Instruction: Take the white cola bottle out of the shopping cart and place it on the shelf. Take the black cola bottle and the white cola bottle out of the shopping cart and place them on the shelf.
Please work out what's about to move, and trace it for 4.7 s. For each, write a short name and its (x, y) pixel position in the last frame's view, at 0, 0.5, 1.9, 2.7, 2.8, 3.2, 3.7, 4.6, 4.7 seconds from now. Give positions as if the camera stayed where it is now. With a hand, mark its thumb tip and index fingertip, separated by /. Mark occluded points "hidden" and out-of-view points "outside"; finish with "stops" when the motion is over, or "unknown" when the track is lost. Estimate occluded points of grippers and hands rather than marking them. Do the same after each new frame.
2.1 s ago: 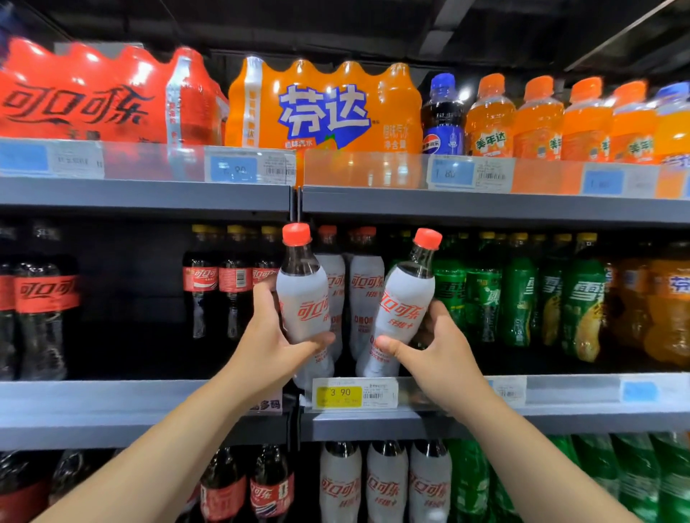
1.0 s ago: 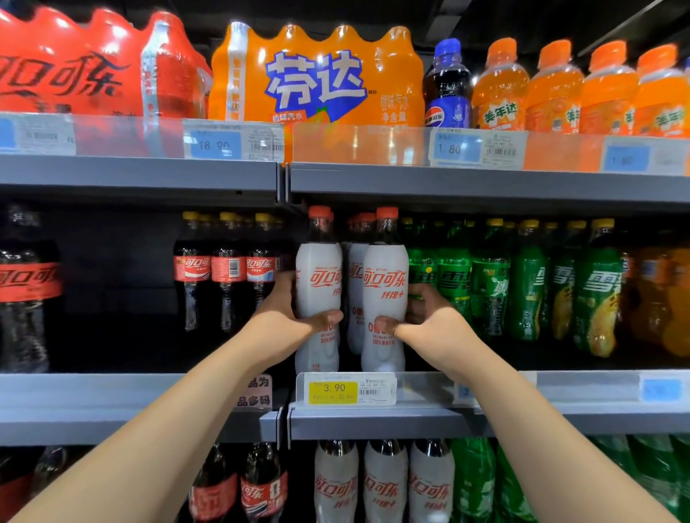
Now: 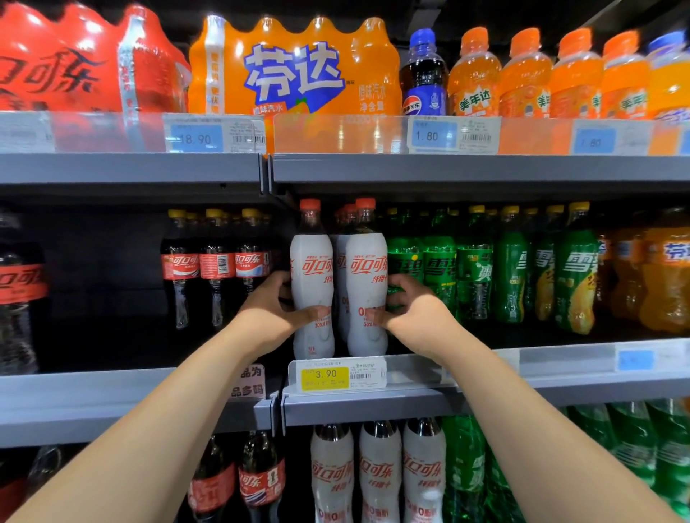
right hand: (368, 313)/(377, 284) (358, 312)/(365, 300) unknown

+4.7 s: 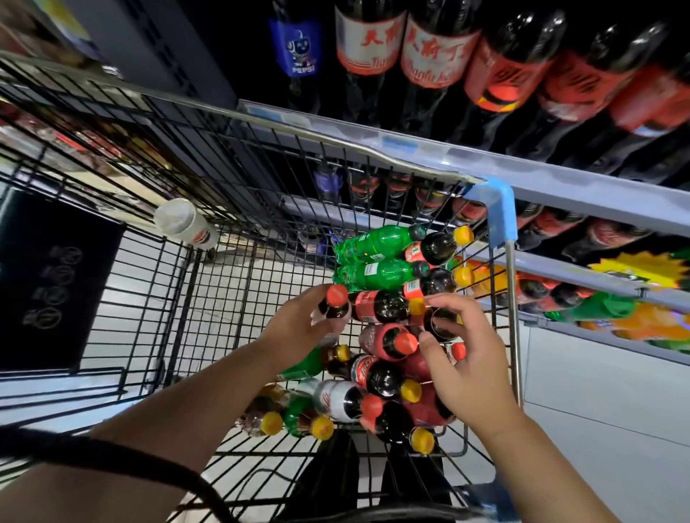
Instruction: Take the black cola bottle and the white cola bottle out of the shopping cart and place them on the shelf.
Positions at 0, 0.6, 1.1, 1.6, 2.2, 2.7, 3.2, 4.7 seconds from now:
white cola bottle with red cap: (330, 313) (345, 307) (367, 320) (418, 325) (419, 328) (428, 327) (434, 323) hidden
black cola bottle with yellow cap: (373, 306) (373, 306) (373, 306) (373, 306) (371, 307) (360, 306) (331, 277) hidden
left hand: (342, 318)/(343, 293) (347, 294)/(351, 259) (312, 257)/(323, 262) (289, 369)/(282, 319) (370, 324)/(365, 290) (356, 321)/(355, 285) (337, 294)/(321, 264) unknown
right hand: (426, 332)/(425, 300) (348, 330)/(369, 279) (346, 361)/(376, 304) (391, 355)/(421, 311) (395, 362)/(424, 313) (400, 357)/(434, 316) (407, 346)/(441, 310) unknown

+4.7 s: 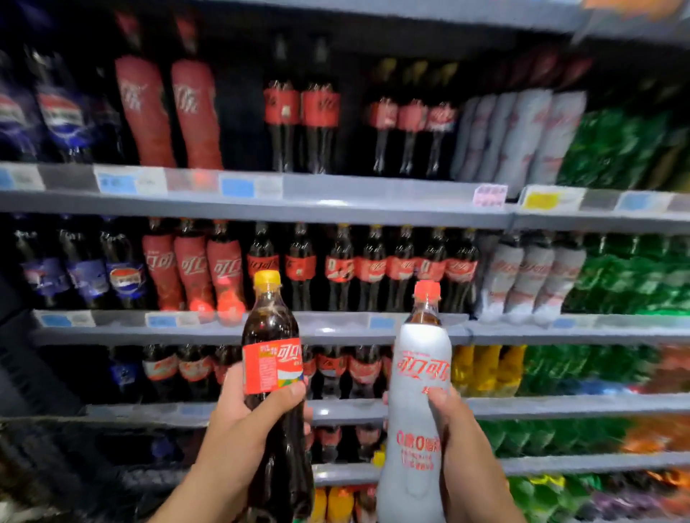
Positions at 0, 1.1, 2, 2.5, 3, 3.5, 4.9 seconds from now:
white cola bottle with red cap: (417, 410) (630, 161) (616, 142) (585, 139) (585, 139) (555, 133) (547, 138)
black cola bottle with yellow cap: (274, 394) (507, 147) (597, 153) (594, 163) (583, 155) (540, 143) (446, 104)
left hand: (311, 397)/(287, 364) (493, 177)/(467, 153) (558, 186)/(537, 155) (558, 191)/(533, 162) (549, 184)/(528, 159) (517, 169)/(497, 147) (460, 121)/(430, 98)
right hand: (424, 398)/(409, 369) (614, 167)/(629, 157) (598, 152)/(617, 135) (572, 146)/(588, 135) (577, 145)/(585, 144) (556, 142)/(558, 142) (418, 154)/(432, 110)

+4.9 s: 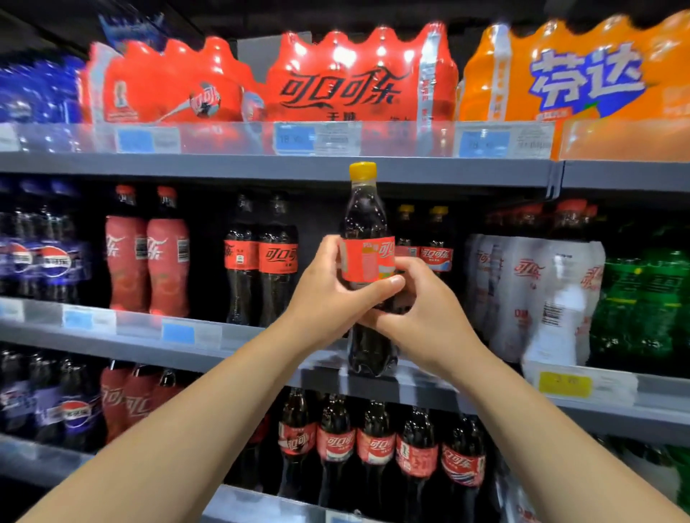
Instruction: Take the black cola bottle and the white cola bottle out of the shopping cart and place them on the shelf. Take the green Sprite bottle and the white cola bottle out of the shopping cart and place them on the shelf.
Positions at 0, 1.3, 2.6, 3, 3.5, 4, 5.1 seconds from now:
left hand: (400, 283)/(370, 254) (351, 297)/(344, 283) (345, 300)/(350, 272) (343, 376)/(345, 319) outside outside outside
right hand: (352, 318)/(375, 266) (360, 292)/(382, 266) (407, 321)/(411, 296) (467, 434)/(473, 374) outside outside outside

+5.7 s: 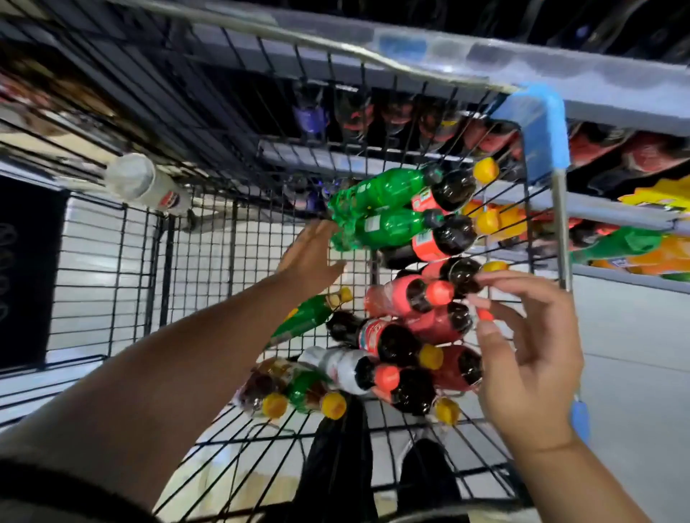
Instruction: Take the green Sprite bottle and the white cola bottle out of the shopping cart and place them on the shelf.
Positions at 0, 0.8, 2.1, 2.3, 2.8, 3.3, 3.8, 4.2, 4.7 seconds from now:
green Sprite bottle with yellow cap: (303, 317) (303, 315) (489, 304) (508, 306) (498, 305) (515, 313) (512, 336) hidden hidden
white cola bottle with red cap: (348, 369) (348, 369) (348, 369) (357, 368) (361, 359) (335, 335) (333, 317) (441, 178) hidden
left hand: (341, 266)/(331, 236) (287, 347)/(288, 309) (330, 338)/(324, 319) (371, 397)/(370, 345) (372, 385)/(372, 354) (350, 362)/(349, 314) (341, 302)/(337, 222) unknown
right hand: (484, 318)/(492, 287) (457, 324)/(456, 293) (445, 317)/(488, 288) (453, 315)/(506, 292) (456, 317)/(504, 282) (463, 324)/(516, 287) (461, 360)/(519, 281) unknown

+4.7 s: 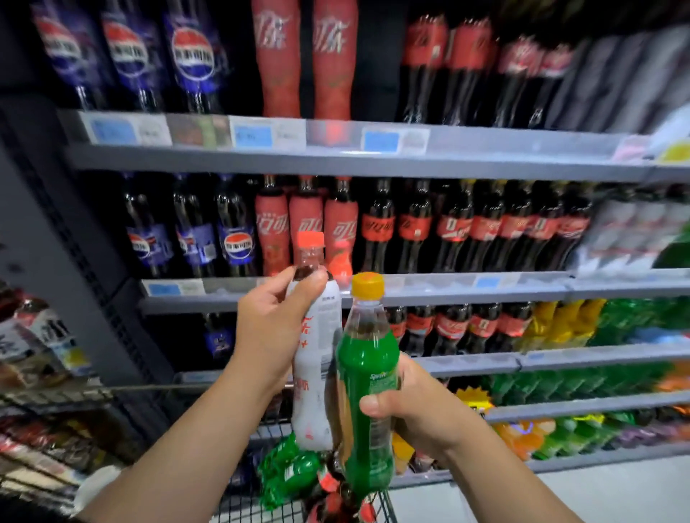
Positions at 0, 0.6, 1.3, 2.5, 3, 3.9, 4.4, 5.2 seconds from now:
green Sprite bottle with yellow cap: (368, 388) (564, 325) outside outside outside outside outside outside
white cola bottle with red cap: (314, 345) (482, 284) (671, 203) hidden outside outside outside outside
left hand: (322, 278)/(325, 277) (542, 293)/(496, 222) outside unknown
right hand: (354, 408)/(340, 361) (565, 315)/(518, 288) outside outside outside outside outside outside

